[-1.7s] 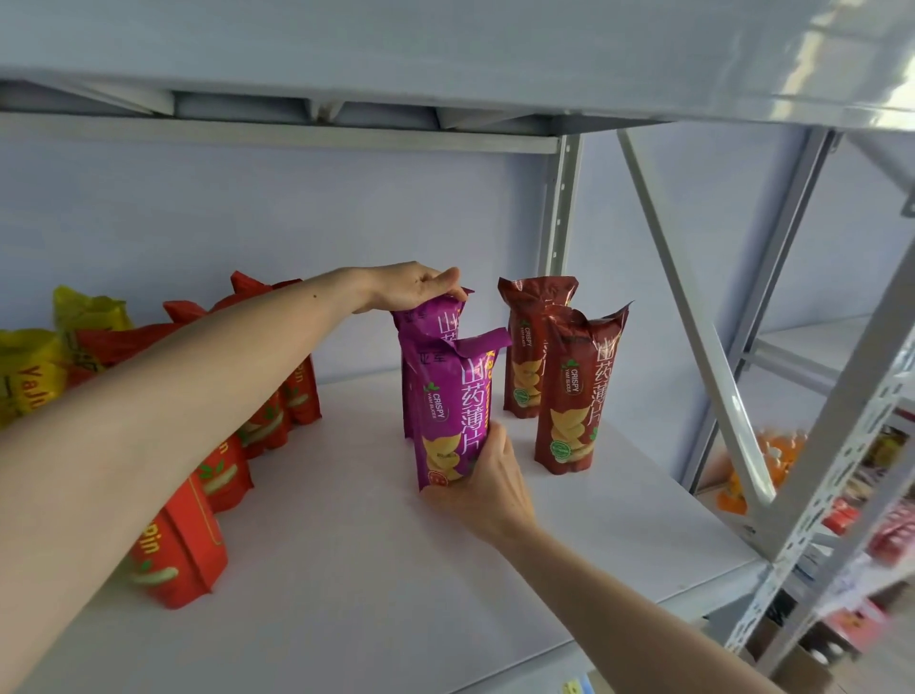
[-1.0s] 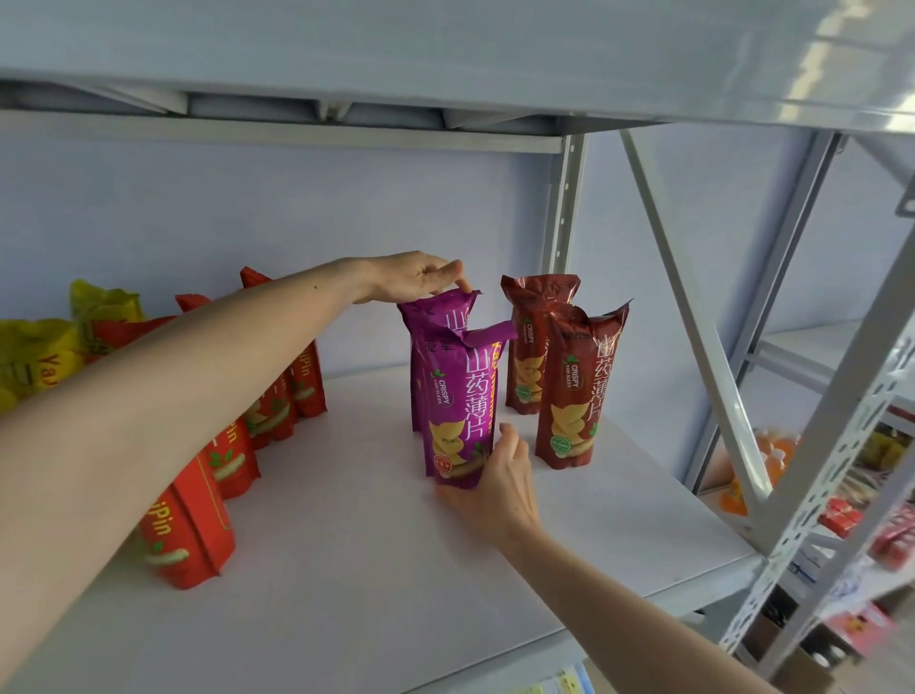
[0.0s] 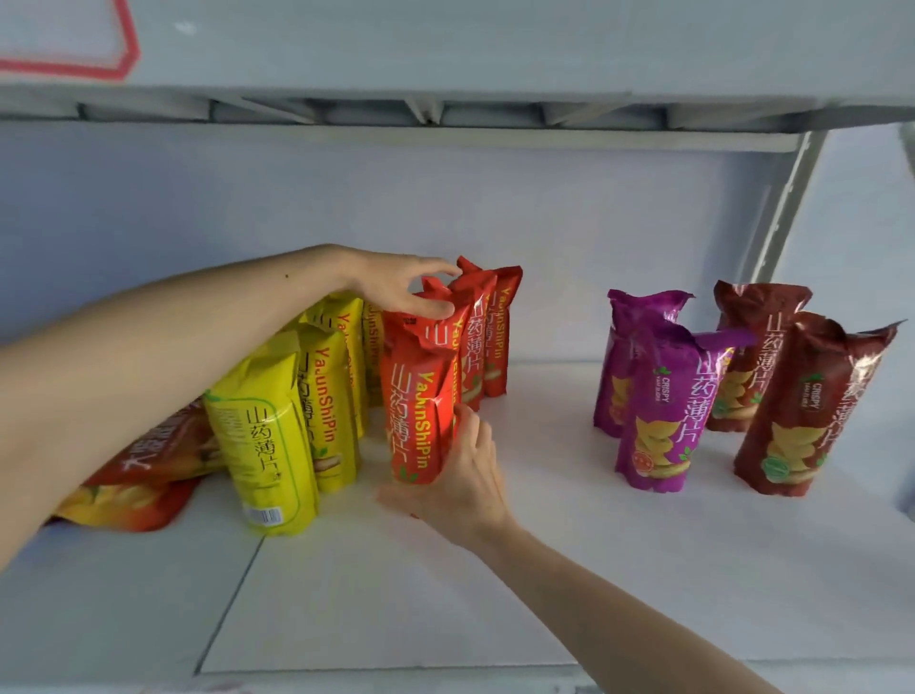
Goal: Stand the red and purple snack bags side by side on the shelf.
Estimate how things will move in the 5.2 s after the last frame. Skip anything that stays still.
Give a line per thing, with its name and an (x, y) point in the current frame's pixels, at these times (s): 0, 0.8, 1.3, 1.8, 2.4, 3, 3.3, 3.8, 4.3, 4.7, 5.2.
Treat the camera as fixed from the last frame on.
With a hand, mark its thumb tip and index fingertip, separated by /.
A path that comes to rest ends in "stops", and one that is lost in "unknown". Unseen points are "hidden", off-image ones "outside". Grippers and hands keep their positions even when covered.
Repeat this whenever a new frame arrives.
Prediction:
red yam chip bag: (420, 405) (439, 417) (517, 405) stops
red yam chip bag: (440, 308) (445, 315) (540, 309) (545, 306) (527, 311) stops
red yam chip bag: (473, 336) (473, 336) (473, 336) (473, 336) (451, 337) (460, 342) (508, 283) stops
red yam chip bag: (499, 329) (499, 329) (499, 329) (499, 329) (499, 329) (503, 280) (537, 272) (545, 274) stops
left hand: (451, 309)/(455, 283) (477, 325)/(482, 310) (550, 315)/(553, 301) (557, 305)/(550, 297) (475, 275)/(465, 249) (466, 300)/(468, 284) (505, 292)/(504, 283) (521, 292)/(524, 281) (527, 275)/(515, 285) (529, 280)/(518, 292) (520, 278)/(507, 294)
right hand: (372, 492)/(451, 404) (416, 472)/(466, 413) (495, 453)/(533, 400) (498, 445)/(543, 394) (541, 223)/(550, 234) (519, 273)/(523, 272) (543, 264)/(550, 272) (561, 255)/(561, 268) (562, 250)/(567, 259) (551, 257)/(551, 273) (543, 263)/(546, 277)

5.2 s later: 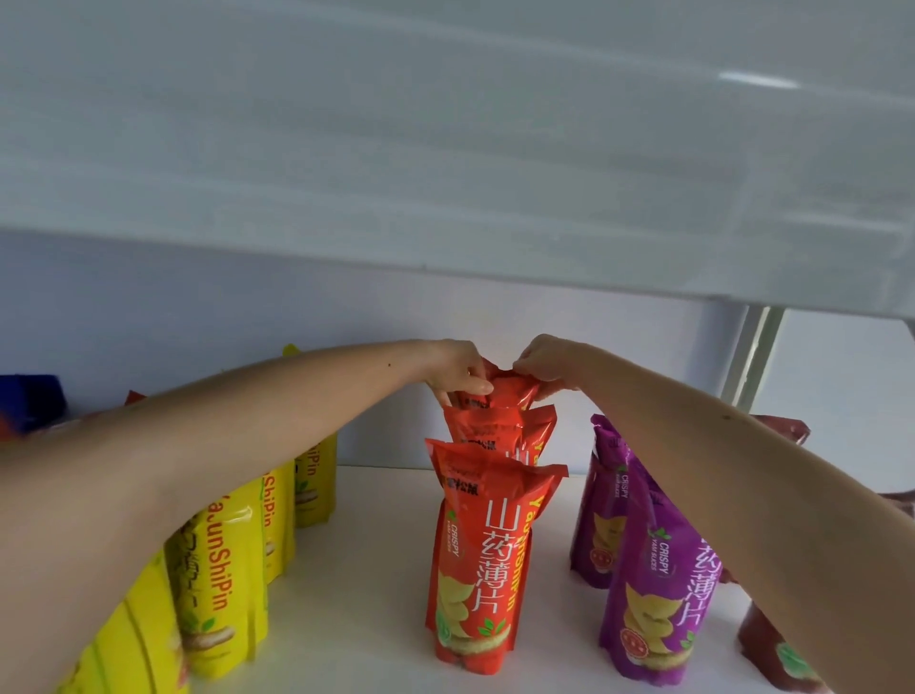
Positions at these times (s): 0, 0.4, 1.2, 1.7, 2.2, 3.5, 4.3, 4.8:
red yam chip bag: (483, 561) (483, 561) (483, 561) (486, 563) (490, 561) (456, 594) stops
red yam chip bag: (500, 432) (500, 432) (500, 432) (506, 431) (447, 528) stops
red yam chip bag: (483, 396) (468, 398) (436, 471) stops
red yam chip bag: (518, 388) (499, 386) (466, 373) (466, 373) (475, 386) hidden hidden hidden
yellow yam chip bag: (277, 518) (277, 518) (277, 518) (277, 518) (277, 518) (277, 518) (232, 426) (286, 457)
yellow yam chip bag: (316, 479) (316, 479) (316, 479) (316, 479) (316, 479) (316, 479) (304, 367) (337, 363)
left hand: (491, 385)/(476, 401) (474, 385)/(453, 403) (474, 378)/(450, 377) (464, 485)/(464, 458) (451, 481)/(454, 436) (169, 397)/(213, 367) (302, 316)/(321, 361) (343, 320)/(350, 362)
right hand: (518, 368)/(521, 383) (497, 366)/(494, 376) (477, 396)/(479, 393) (460, 413)/(465, 412) (476, 374)/(480, 381) (237, 382)/(275, 378) (291, 393)/(306, 392) (347, 380)/(364, 382)

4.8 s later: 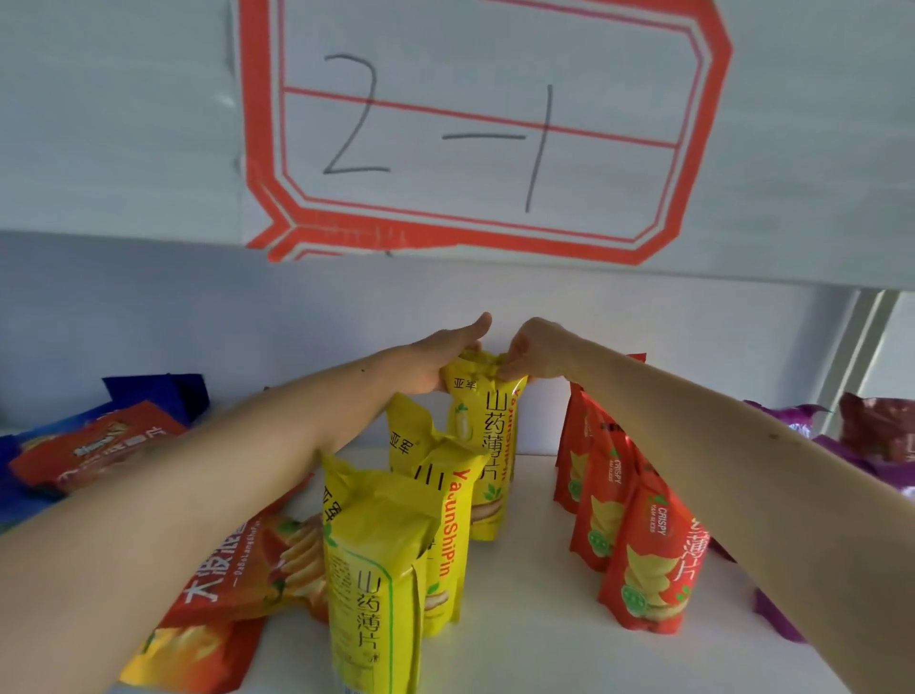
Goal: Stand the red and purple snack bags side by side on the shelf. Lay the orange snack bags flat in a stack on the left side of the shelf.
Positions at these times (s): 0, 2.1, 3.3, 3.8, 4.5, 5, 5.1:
yellow yam chip bag: (376, 587) (392, 602) (596, 556) (546, 560) (534, 535) (533, 514) (533, 514)
yellow yam chip bag: (443, 529) (425, 472) (476, 506) (492, 498) (486, 497) (485, 484) (485, 481)
yellow yam chip bag: (483, 444) (485, 421) stops
yellow yam chip bag: (476, 358) hidden (471, 411) stops
left hand: (492, 318)/(492, 357) (412, 399)/(427, 406) (476, 405)/(469, 410) (507, 391)/(500, 393) (497, 391)/(503, 414) (437, 403)/(440, 420) (412, 404)/(415, 417)
right hand: (500, 373)/(510, 375) (427, 507)/(444, 471) (551, 483)/(552, 458) (520, 499)/(520, 434) (522, 481)/(533, 421) (478, 445)/(497, 377) (450, 420)/(467, 364)

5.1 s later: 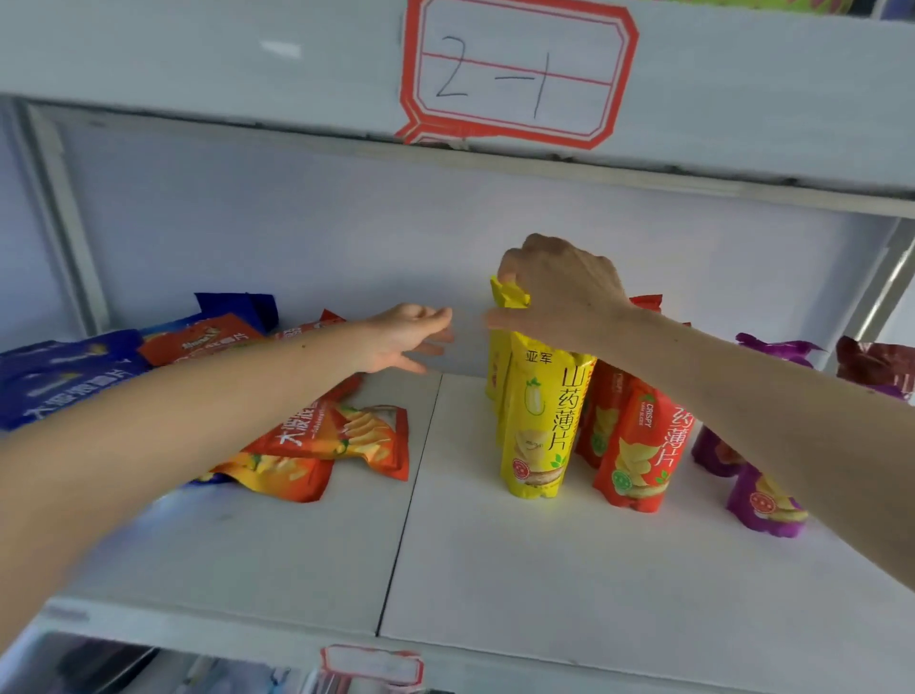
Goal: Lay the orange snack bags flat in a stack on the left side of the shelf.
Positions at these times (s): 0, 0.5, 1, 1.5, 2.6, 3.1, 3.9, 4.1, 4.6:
orange wavy chip bag: (336, 434) (336, 434) (317, 439) (333, 463) (351, 412) (385, 378) (401, 387) (408, 377) (407, 380)
orange wavy chip bag: (272, 475) (272, 475) (272, 475) (272, 475) (143, 331) (254, 270) (373, 293) (386, 288) (397, 310)
left hand: (453, 313)/(453, 328) (276, 323)/(271, 324) (265, 357)/(267, 330) (282, 371)/(260, 362) (284, 268)/(282, 268) (326, 301)/(337, 322) (413, 373)/(394, 354) (411, 366)/(391, 346) (406, 374)/(404, 355)
right hand: (483, 312)/(500, 274) (322, 417)/(339, 380) (248, 448)/(303, 411) (309, 460)/(325, 419) (338, 401)/(360, 385) (387, 360)/(413, 357) (400, 385)/(433, 369) (406, 377)/(444, 365) (420, 364)/(466, 362)

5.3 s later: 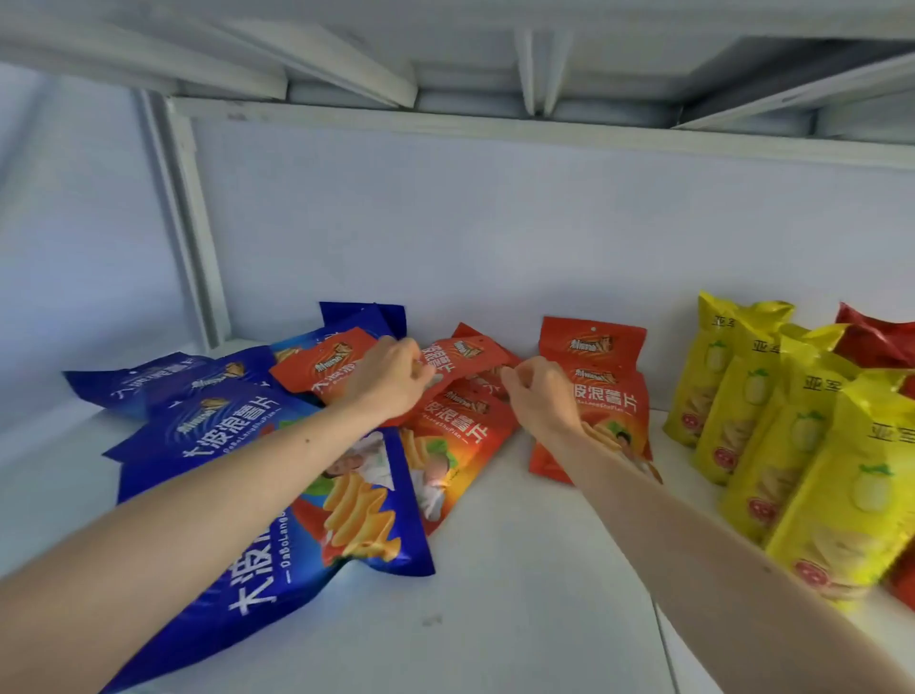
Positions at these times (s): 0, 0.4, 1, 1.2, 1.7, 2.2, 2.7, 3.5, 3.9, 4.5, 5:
orange wavy chip bag: (336, 368) (361, 368) (342, 313) (357, 300) (433, 246) (537, 329) (583, 415) (592, 403) (596, 396) stops
orange wavy chip bag: (457, 359) (446, 348) (483, 306) (503, 302) (461, 357) (561, 449) (616, 551) (615, 535) (609, 509) stops
orange wavy chip bag: (446, 444) (446, 444) (446, 444) (446, 444) (446, 444) (446, 444) (446, 444) (446, 444) (446, 444) (428, 442) (440, 416)
orange wavy chip bag: (490, 384) (490, 384) (490, 384) (490, 384) (490, 384) (490, 384) (490, 384) (490, 384) (490, 384) (487, 369) (485, 294)
left hand: (435, 359)/(418, 354) (399, 381)/(324, 361) (363, 354)/(328, 297) (376, 341)/(343, 286) (445, 298)/(422, 279) (556, 385)/(482, 338) (602, 462)/(528, 443) (595, 449)/(555, 409) (482, 340)/(466, 336) (469, 367)/(454, 358) (456, 286)/(454, 297)
right hand: (508, 367)/(515, 380) (444, 366)/(446, 377) (533, 297)/(536, 303) (567, 282)/(570, 287) (527, 321)/(530, 325) (591, 392)/(608, 413) (640, 487)/(691, 505) (620, 466)/(686, 466) (538, 415)/(573, 403) (437, 432)/(504, 435) (488, 398)/(487, 415)

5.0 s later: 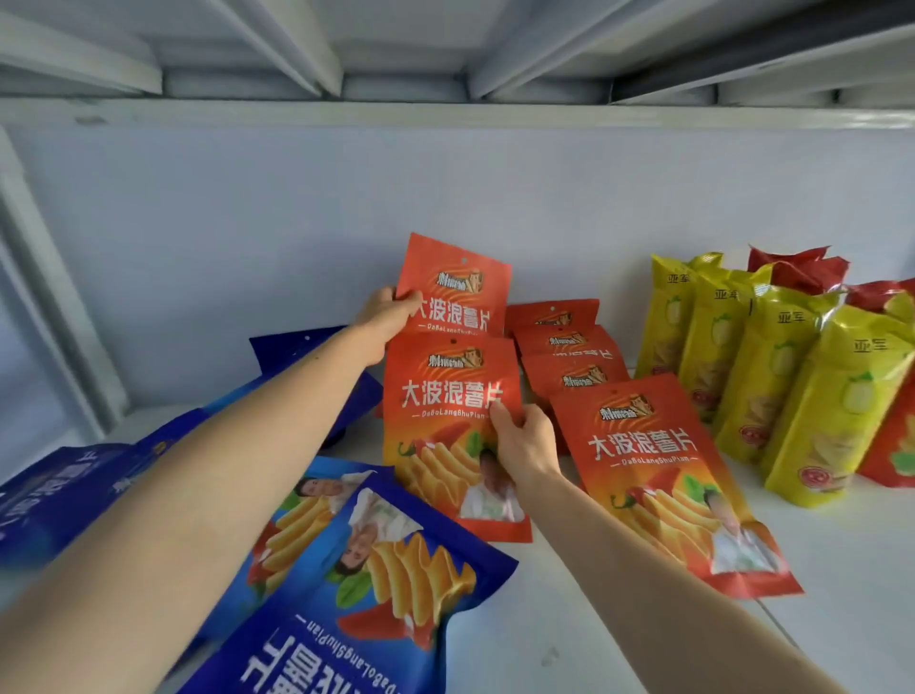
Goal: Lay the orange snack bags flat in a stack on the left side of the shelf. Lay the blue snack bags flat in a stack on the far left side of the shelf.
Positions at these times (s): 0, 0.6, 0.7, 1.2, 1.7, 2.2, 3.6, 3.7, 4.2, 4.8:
orange wavy chip bag: (455, 434) (473, 370) (491, 357) (730, 523) (775, 662) (707, 576) (731, 570) stops
orange wavy chip bag: (452, 293) (469, 226) (478, 206) (644, 333) (671, 475) (635, 430) (619, 396) stops
blue wavy chip bag: (357, 608) (357, 608) (357, 608) (357, 608) (357, 608) (357, 608) (357, 608) (357, 608) (328, 682) (356, 522)
blue wavy chip bag: (286, 529) (286, 529) (286, 529) (286, 529) (286, 529) (286, 529) (286, 529) (286, 529) (224, 541) (180, 556)
left hand: (423, 291)/(420, 303) (421, 247)/(424, 259) (428, 235)/(435, 250) (632, 357)/(610, 372) (672, 511)/(620, 475) (626, 458)/(589, 431) (594, 465)/(549, 409) (558, 471)/(515, 413) (242, 517)/(156, 467) (241, 451)/(166, 456)
right hand: (495, 401)/(497, 418) (518, 345)/(523, 361) (534, 329)/(548, 341) (706, 433)/(706, 463) (763, 569)/(809, 539) (709, 497)/(727, 468) (685, 483)/(711, 439) (653, 480)/(673, 437) (374, 568)/(426, 524) (435, 478)/(496, 463)

